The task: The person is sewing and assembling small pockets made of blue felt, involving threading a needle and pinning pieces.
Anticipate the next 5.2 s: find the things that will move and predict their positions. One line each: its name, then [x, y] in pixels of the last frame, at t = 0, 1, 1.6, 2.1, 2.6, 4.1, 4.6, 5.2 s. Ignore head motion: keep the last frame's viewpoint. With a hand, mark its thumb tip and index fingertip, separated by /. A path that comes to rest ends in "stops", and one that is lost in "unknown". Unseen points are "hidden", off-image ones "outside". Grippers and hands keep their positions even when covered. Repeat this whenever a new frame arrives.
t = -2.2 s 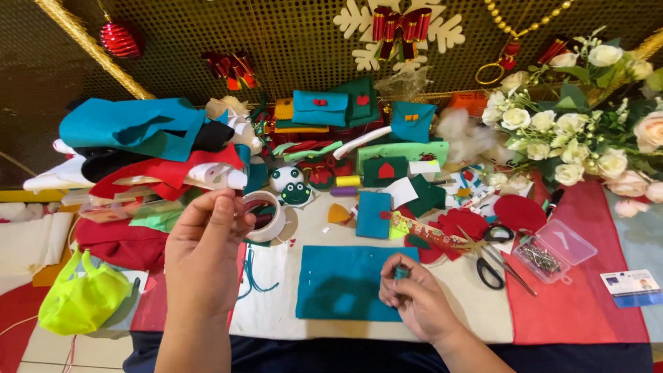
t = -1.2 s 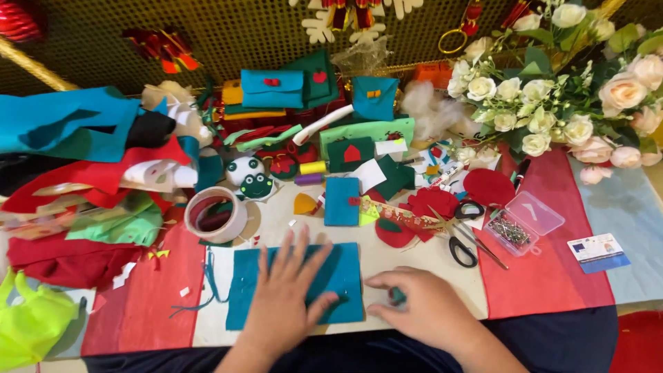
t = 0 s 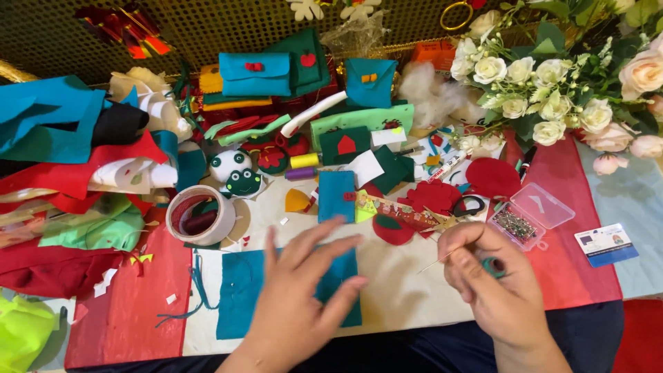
teal thread spool: [493, 268] [488, 280] [452, 266] [443, 268] [436, 269] [426, 267] stops
sewing needle with thread: [430, 266] [423, 270] [413, 272] [407, 273] [400, 271] hidden hidden hidden
left hand: [364, 286]/[358, 243] [293, 280]/[296, 282] [65, 262]/[45, 271] unknown
right hand: [458, 251]/[448, 248] [441, 277]/[437, 268] [415, 274]/[408, 234] [421, 277]/[410, 247] [416, 280]/[406, 250] [406, 279]/[404, 247] [400, 278]/[404, 250] [396, 275]/[406, 249]

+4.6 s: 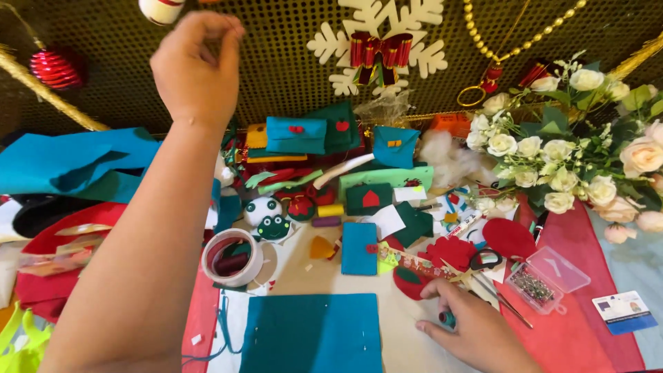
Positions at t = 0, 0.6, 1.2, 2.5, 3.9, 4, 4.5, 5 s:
teal thread spool: [448, 318] [447, 321] [476, 324] [384, 130] [371, 140] [369, 140] [373, 138] [356, 140]
stack of blue, green and yellow felt pouches: [301, 136] [301, 136] [301, 136] [298, 121] [293, 113] [293, 112] [292, 111] [281, 94]
left hand: [231, 32]/[228, 31] [251, 42]/[225, 27] [222, 284]/[171, 240] [322, 155]/[328, 116] [290, 126]/[300, 103] [290, 126]/[300, 104] [306, 142]/[302, 100] [274, 119]/[278, 91]
right hand: [423, 330]/[427, 301] [419, 326]/[429, 300] [439, 341]/[431, 286] [371, 127]/[369, 123] [365, 147]/[354, 109] [365, 145]/[349, 116] [363, 139]/[363, 114] [353, 134]/[343, 111]

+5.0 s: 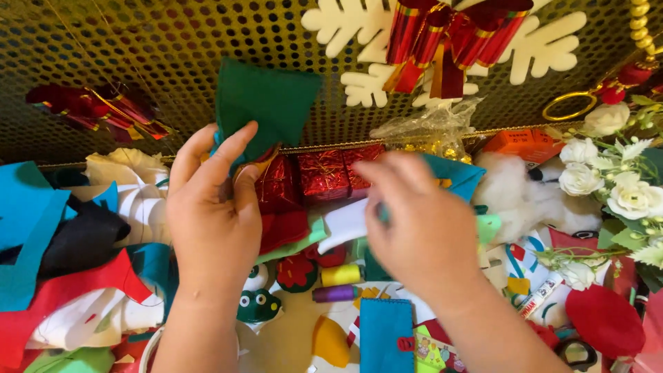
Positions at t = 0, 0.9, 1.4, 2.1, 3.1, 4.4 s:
teal thread spool: [383, 213] hidden hidden hidden hidden [491, 193]
stack of blue, green and yellow felt pouches: [257, 124] [252, 120] [250, 118] [218, 105] [266, 117] [288, 180]
left hand: [245, 176]/[250, 133] [226, 187]/[245, 129] [222, 185]/[240, 128] [183, 172]/[205, 114] [221, 180]/[251, 133] [343, 232]/[360, 201]
right hand: [377, 201]/[361, 165] [303, 233]/[266, 180] [298, 229]/[260, 173] [280, 228]/[235, 188] [325, 232]/[327, 163] [444, 175]/[432, 164]

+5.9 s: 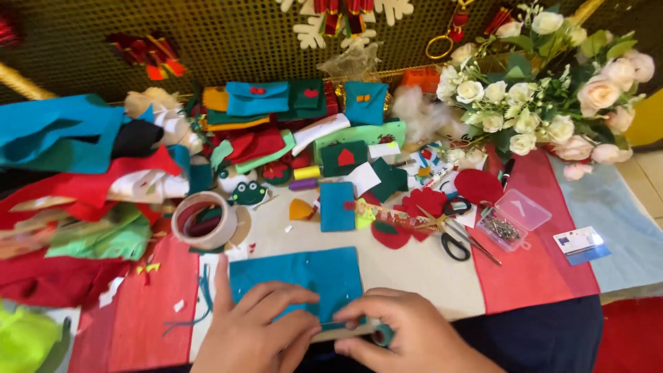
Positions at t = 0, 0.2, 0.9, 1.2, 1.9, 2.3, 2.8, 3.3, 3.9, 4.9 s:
teal thread spool: [381, 335] [392, 347] [534, 262] outside outside outside outside outside outside hidden
sewing needle with thread: hidden hidden [248, 355] outside hidden hidden hidden hidden hidden hidden
left hand: [305, 327]/[305, 327] [298, 346]/[302, 345] [229, 369]/[226, 368] outside outside outside outside outside outside outside
right hand: [349, 348]/[344, 320] [356, 350]/[356, 352] [521, 270]/[530, 251] outside/[363, 354] outside outside outside/[463, 361] outside outside unknown

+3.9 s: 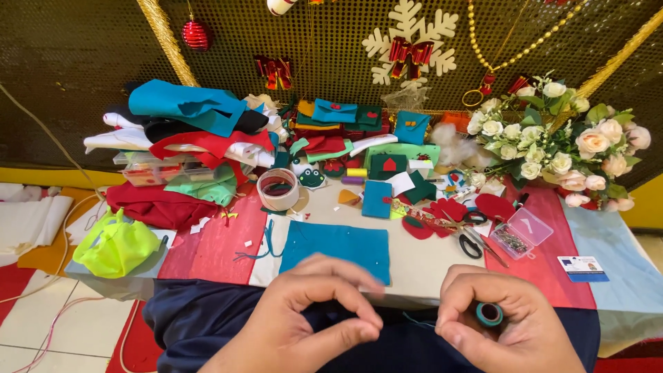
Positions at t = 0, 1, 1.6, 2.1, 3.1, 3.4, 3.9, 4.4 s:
teal thread spool: [489, 314] hidden [402, 263] [391, 225] [399, 198] stops
black-handled scissors: [465, 230] [465, 230] [465, 230] [465, 230] [463, 235] [462, 230] [470, 228] [370, 221]
sewing needle with thread: hidden hidden hidden [360, 238] [334, 230] [333, 231] [330, 230] [326, 224]
left hand: [374, 338]/[367, 331] [331, 356]/[331, 356] [365, 253]/[367, 249] [354, 242]/[365, 245] [330, 221]/[335, 223] [329, 223]/[333, 225] [326, 222]/[332, 224] [324, 222]/[328, 222]

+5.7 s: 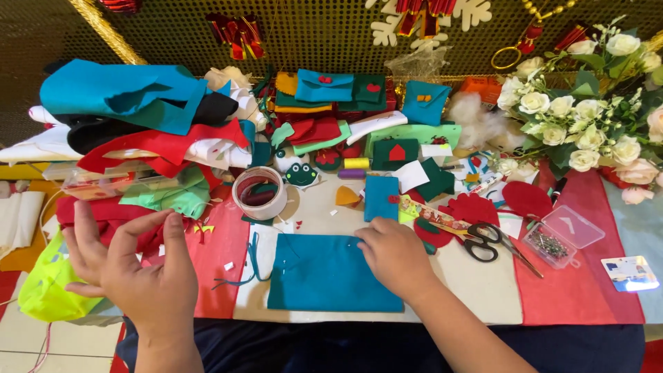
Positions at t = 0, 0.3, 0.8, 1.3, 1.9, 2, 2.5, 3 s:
sewing needle with thread: hidden hidden hidden [407, 254] [405, 262] [403, 262] [409, 287] [417, 321]
left hand: [178, 218]/[166, 223] [179, 222]/[171, 225] [345, 266]/[342, 259] [393, 269]/[393, 260] [395, 268]/[388, 264] [395, 269]/[386, 266] [378, 265]/[376, 256] [400, 323]/[389, 313]
right hand: [363, 244]/[360, 235] [368, 233]/[367, 230] [403, 234]/[398, 232] [419, 264]/[416, 261] [413, 277]/[413, 270] [411, 277]/[411, 269] [497, 235]/[481, 227] [434, 341]/[451, 334]

